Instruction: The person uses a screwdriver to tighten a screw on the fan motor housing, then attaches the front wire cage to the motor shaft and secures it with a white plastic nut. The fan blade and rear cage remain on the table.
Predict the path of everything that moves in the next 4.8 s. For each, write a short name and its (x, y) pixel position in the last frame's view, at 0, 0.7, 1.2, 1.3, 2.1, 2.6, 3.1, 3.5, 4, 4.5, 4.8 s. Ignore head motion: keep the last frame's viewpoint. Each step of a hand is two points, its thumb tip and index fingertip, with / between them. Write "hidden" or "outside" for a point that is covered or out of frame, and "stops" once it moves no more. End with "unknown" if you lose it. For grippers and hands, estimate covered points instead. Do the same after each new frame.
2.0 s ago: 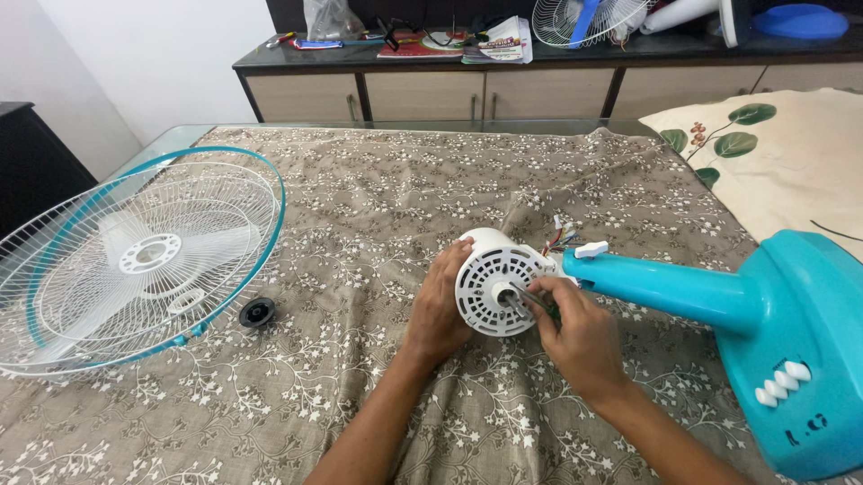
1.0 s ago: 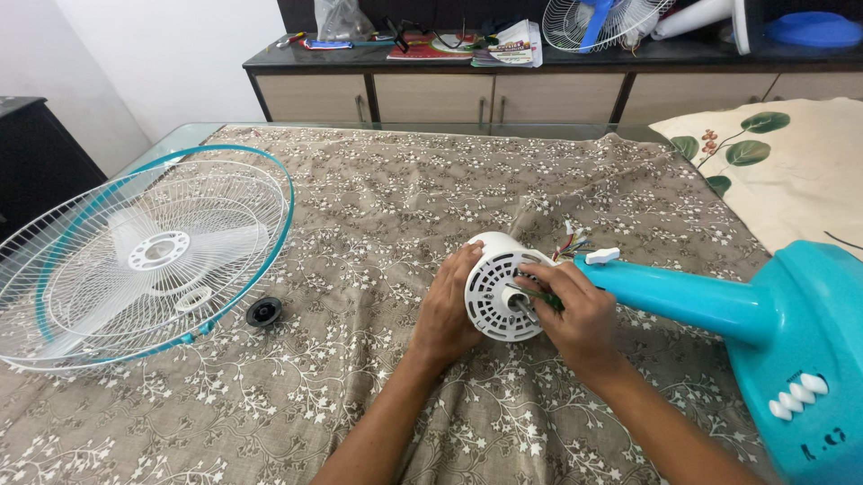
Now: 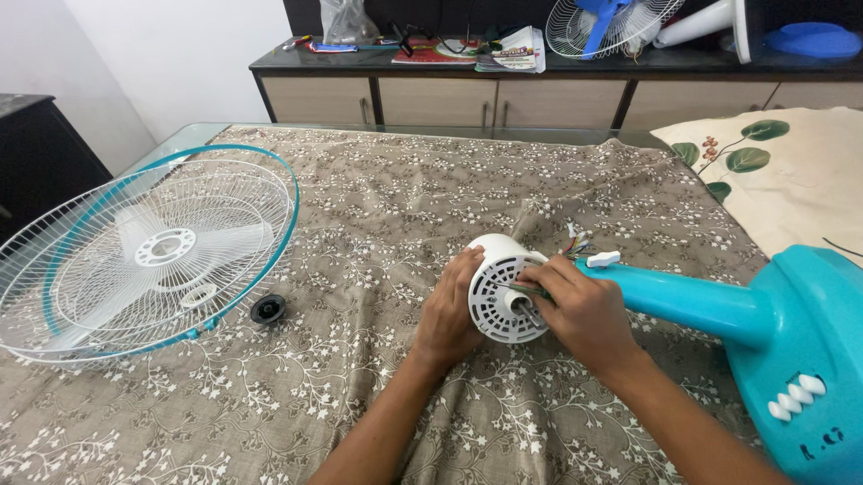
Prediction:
green-handled screwdriver: (526, 288) (546, 267) (528, 292) (526, 292) (539, 294) (543, 308) (527, 299) (534, 282) (536, 269) (533, 298) (529, 307)
right hand: (525, 297)/(526, 279) (516, 283)/(538, 280) (529, 299)/(523, 279) (533, 301)/(524, 283) (530, 301)/(519, 271) (529, 305)/(520, 284) (534, 307)/(522, 286) (515, 290)/(522, 274) (521, 282)/(530, 274) (528, 301)/(523, 275) (536, 313)/(523, 276)

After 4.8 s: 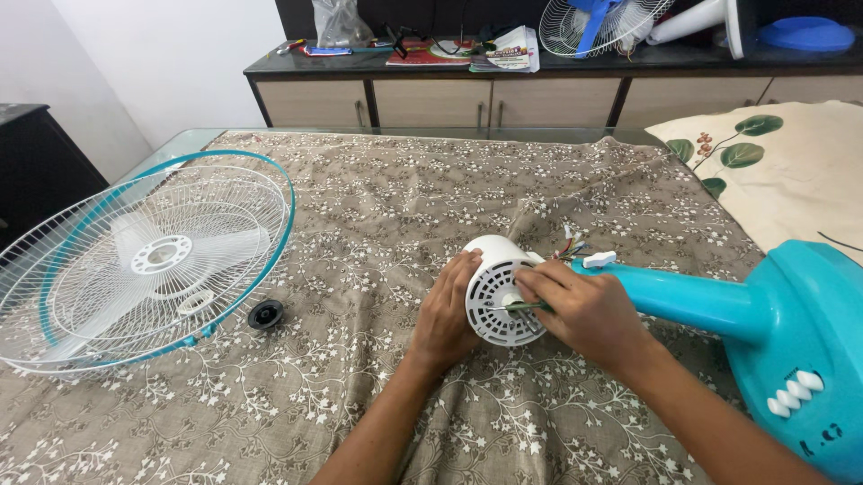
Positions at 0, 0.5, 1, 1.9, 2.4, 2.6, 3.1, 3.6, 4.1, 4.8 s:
green-handled screwdriver: (526, 306) (527, 311) (527, 299) (570, 290) (548, 297) (550, 297) (547, 296) (542, 292) (529, 291) (536, 290)
right hand: (533, 311)/(520, 275) (524, 305)/(518, 283) (524, 297)/(522, 284) (539, 300)/(565, 284) (552, 310)/(557, 295) (554, 310)/(558, 293) (549, 311)/(556, 294) (562, 320)/(559, 306) (531, 304)/(553, 293) (566, 317)/(546, 301)

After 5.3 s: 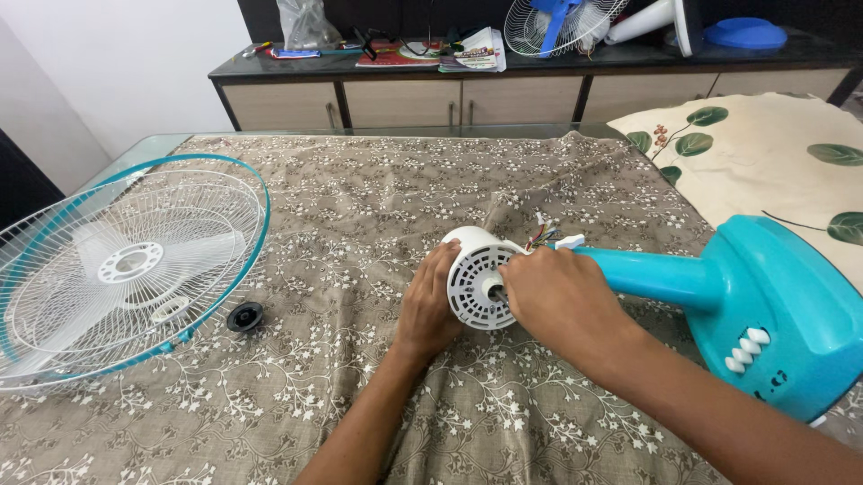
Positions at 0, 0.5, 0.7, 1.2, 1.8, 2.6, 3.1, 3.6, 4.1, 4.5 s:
right hand: (509, 277)/(516, 283) (523, 287)/(532, 278) (511, 276)/(537, 282) (542, 290)/(529, 271) (506, 285)/(539, 296) (511, 294)/(540, 295) (537, 293)/(538, 284) (506, 289)/(538, 296) (541, 306)/(525, 286) (512, 291)/(537, 292)

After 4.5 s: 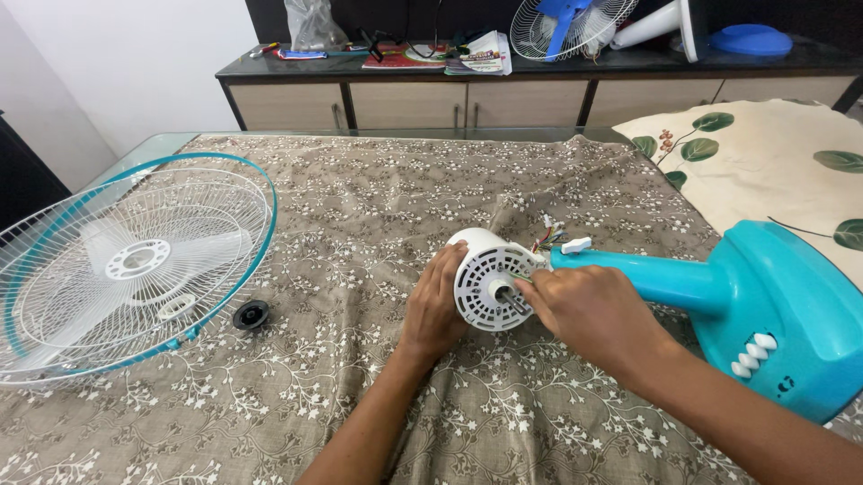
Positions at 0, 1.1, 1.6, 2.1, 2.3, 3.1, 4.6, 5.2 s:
green-handled screwdriver: (522, 280) (520, 283) (627, 281) (609, 264) (601, 254) (588, 231) (574, 334) (591, 331)
teal fan stand with white motor: (657, 282) (656, 282) (661, 277) (651, 269) (646, 266) (638, 258) (649, 262) (655, 263)
left hand: (483, 301)/(460, 249) (487, 310)/(459, 252) (494, 306)/(461, 248) (495, 318)/(463, 250) (498, 318)/(459, 247) (490, 313)/(440, 233) (495, 309)/(445, 241) (496, 306)/(444, 238)
right hand: (519, 294)/(543, 295) (510, 294)/(538, 293) (600, 303)/(649, 294) (611, 285)/(623, 255) (598, 282)/(610, 253) (579, 296)/(582, 241) (566, 328)/(576, 323) (593, 287)/(599, 238)

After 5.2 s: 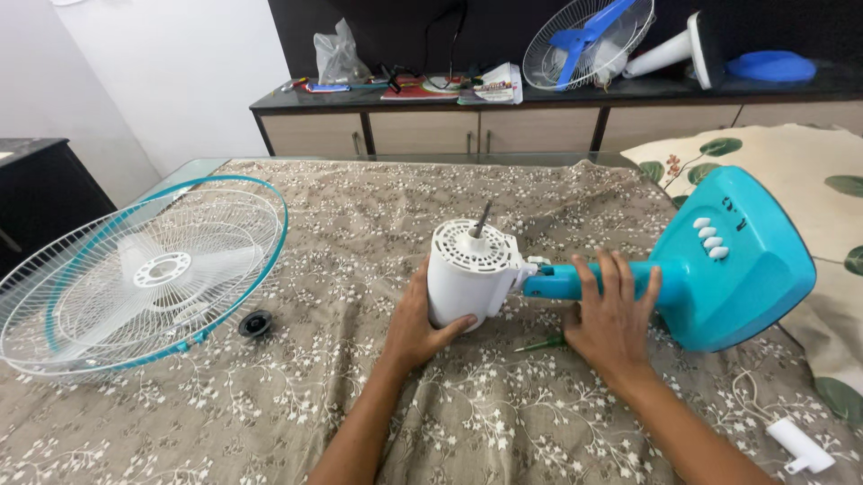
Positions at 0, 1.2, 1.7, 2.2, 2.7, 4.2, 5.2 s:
white wire fan cage: (162, 269) (162, 269) (162, 269) (162, 269) (162, 269) (161, 263) (324, 178)
left hand: (473, 321)/(426, 253) (474, 330)/(422, 256) (475, 332)/(424, 259) (477, 337)/(421, 259) (409, 293)/(375, 260) (148, 300)/(123, 334) (219, 330)/(241, 307)
right hand: (574, 306)/(577, 257) (561, 303)/(574, 250) (573, 293)/(578, 255) (574, 306)/(579, 250) (474, 327)/(469, 298) (377, 353)/(387, 346) (459, 253)/(460, 209)

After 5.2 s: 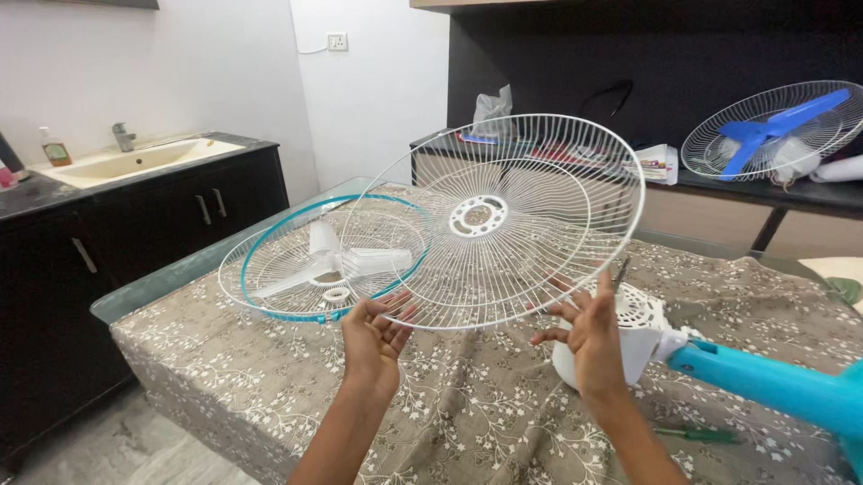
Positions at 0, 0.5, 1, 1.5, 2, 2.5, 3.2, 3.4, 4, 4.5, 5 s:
white wire fan cage: (477, 216) (593, 243) (616, 275) (601, 299) (615, 301) (611, 303) (601, 300) stops
left hand: (382, 307)/(396, 297) (437, 291)/(450, 291) (460, 281)/(498, 268) (446, 290)/(503, 273) (446, 305)/(521, 290) (452, 307)/(513, 290) (456, 315)/(504, 293) (443, 310)/(504, 285) (444, 308)/(498, 298) (454, 308)/(498, 285) (451, 302)/(503, 285)
right hand: (613, 297)/(611, 264) (849, 332)/(777, 283) (829, 390)/(790, 342) (849, 413)/(762, 351) outside/(787, 350) outside/(775, 353) outside/(768, 343) (862, 377)/(781, 341) outside/(797, 342) (853, 390)/(797, 344) (854, 408)/(806, 355)

